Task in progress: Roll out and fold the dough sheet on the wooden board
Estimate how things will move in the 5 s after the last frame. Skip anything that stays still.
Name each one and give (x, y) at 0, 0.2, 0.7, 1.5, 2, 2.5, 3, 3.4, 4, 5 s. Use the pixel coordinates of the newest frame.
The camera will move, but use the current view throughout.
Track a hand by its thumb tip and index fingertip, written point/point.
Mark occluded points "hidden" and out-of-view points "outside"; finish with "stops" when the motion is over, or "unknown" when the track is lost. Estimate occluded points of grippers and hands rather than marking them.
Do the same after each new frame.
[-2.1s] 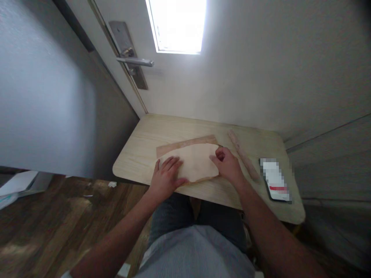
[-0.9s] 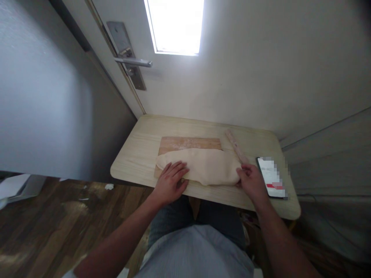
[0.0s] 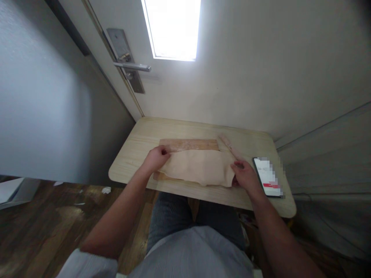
pale dough sheet: (198, 167) (198, 167) (186, 166) (190, 166) (188, 168) stops
wooden rolling pin: (234, 153) (234, 153) (234, 153) (235, 151) (214, 161) (209, 160) (210, 149) (210, 144) (214, 160) (212, 149)
left hand: (169, 155)/(167, 156) (173, 156)/(171, 156) (158, 157)/(156, 160) (194, 165)/(192, 154) (187, 168)/(182, 154) (201, 158)/(199, 146) (205, 145)/(203, 137) (204, 136)/(204, 131) (208, 158)/(204, 146) (208, 147)/(205, 138)
right hand: (232, 165)/(233, 163) (233, 164)/(233, 163) (225, 160)/(224, 160) (238, 155)/(241, 153) (220, 169)/(220, 164) (216, 167)/(214, 159) (216, 150)/(217, 143) (215, 138)/(217, 132) (218, 161)/(224, 150) (216, 148)/(221, 139)

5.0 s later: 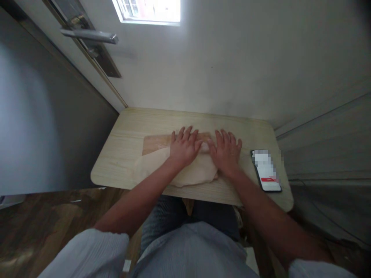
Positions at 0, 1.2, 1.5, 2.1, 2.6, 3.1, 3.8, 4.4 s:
wooden rolling pin: (205, 149) (204, 151) (183, 160) (180, 148) (179, 144) (182, 159) (180, 141) (180, 160)
left hand: (201, 142)/(198, 131) (198, 158)/(195, 152) (175, 167)/(173, 161) (172, 145)/(169, 134) (171, 131)/(169, 126) (176, 161)/(173, 148) (173, 128)/(172, 122) (174, 165)/(171, 154)
right hand: (210, 142)/(216, 132) (214, 148)/(215, 143) (195, 152)/(197, 145) (185, 140)/(190, 131) (182, 128)/(188, 123) (189, 159)/(195, 145) (184, 129)/(189, 121) (189, 167)/(193, 153)

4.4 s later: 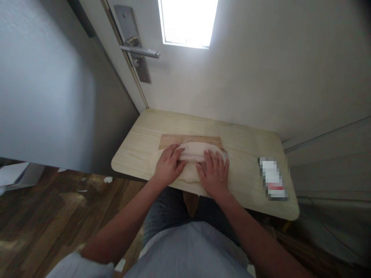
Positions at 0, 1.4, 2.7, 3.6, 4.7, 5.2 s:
wooden rolling pin: (192, 158) (201, 143) (207, 142) (211, 157) (209, 147) (211, 160)
left hand: (187, 161)/(185, 150) (197, 133)/(195, 128) (204, 128)/(202, 124) (205, 161)/(203, 146) (207, 141)/(205, 133) (201, 170)/(202, 154)
right hand: (200, 164)/(205, 152) (210, 134)/(213, 127) (217, 131)/(221, 126) (216, 164)/(225, 151) (215, 145)/(221, 138) (212, 177)/(222, 162)

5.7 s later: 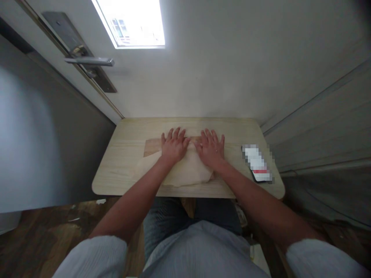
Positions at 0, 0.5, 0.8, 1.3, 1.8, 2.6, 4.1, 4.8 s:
pale dough sheet: (181, 168) (181, 168) (181, 168) (181, 168) (181, 168) (181, 168) (176, 168) (173, 169)
wooden rolling pin: (192, 146) (191, 142) (192, 151) (193, 160) (194, 152) (196, 139) (135, 147) (127, 148)
left hand: (189, 139)/(186, 130) (188, 130)/(186, 124) (190, 153)/(187, 141) (185, 166)/(185, 156) (185, 152)/(183, 146) (186, 130)/(183, 129) (141, 160)/(139, 160) (138, 162)/(133, 161)
right hand: (196, 142)/(202, 132) (195, 133)/(199, 125) (194, 157)/(200, 143) (200, 170)/(203, 158) (203, 153)/(205, 147) (204, 142)/(205, 138) (202, 155)/(204, 155) (194, 152)/(191, 151)

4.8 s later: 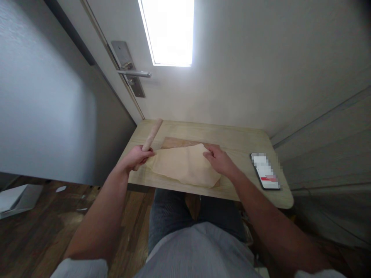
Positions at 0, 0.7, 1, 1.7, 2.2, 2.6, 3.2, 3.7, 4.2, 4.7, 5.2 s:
pale dough sheet: (185, 164) (193, 164) (194, 166) (202, 163) (202, 168) stops
wooden rolling pin: (148, 142) (160, 142) (160, 145) (165, 148) (162, 149) (163, 145) (207, 158) (205, 155) (202, 153) (200, 149) (198, 146)
left hand: (155, 155)/(151, 154) (164, 153)/(161, 151) (163, 153)/(158, 155) (165, 157)/(163, 159) (163, 161)/(159, 163) (165, 155)/(161, 158) (205, 165)/(202, 158) (201, 154)/(198, 146) (197, 144)/(195, 140) (193, 137)/(191, 138) (193, 131)/(188, 133)
right hand: (205, 153)/(202, 151) (219, 153)/(218, 155) (221, 154)/(220, 158) (226, 151)/(225, 153) (227, 157)/(227, 160) (231, 152)/(233, 151) (217, 153)/(218, 149) (212, 148)/(213, 141) (210, 141)/(210, 134) (208, 136)/(209, 130) (206, 131)/(209, 127)

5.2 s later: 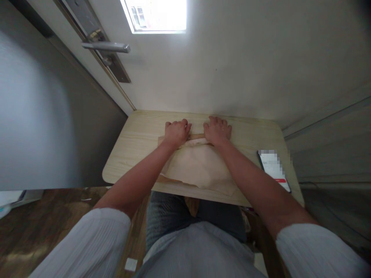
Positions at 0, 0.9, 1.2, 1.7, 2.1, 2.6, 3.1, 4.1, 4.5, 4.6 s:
wooden rolling pin: (197, 141) (207, 156) (208, 153) (208, 149) (207, 147) (207, 144) (207, 142) (190, 163) (184, 164) (183, 163)
left hand: (191, 124)/(186, 127) (197, 150)/(194, 152) (195, 145)/(196, 140) (198, 136)/(197, 135) (198, 132)/(196, 134) (199, 126)/(196, 132) (199, 125)/(195, 130) (182, 173)/(181, 167) (182, 171)/(176, 157) (181, 165)/(174, 150)
right hand: (206, 124)/(210, 118) (217, 156)/(221, 153) (220, 142)/(222, 137) (219, 135)/(220, 134) (218, 131)/(221, 133) (215, 126)/(220, 131) (215, 125)/(220, 131) (202, 149)/(204, 143) (189, 149)/(192, 140) (188, 146)/(191, 138)

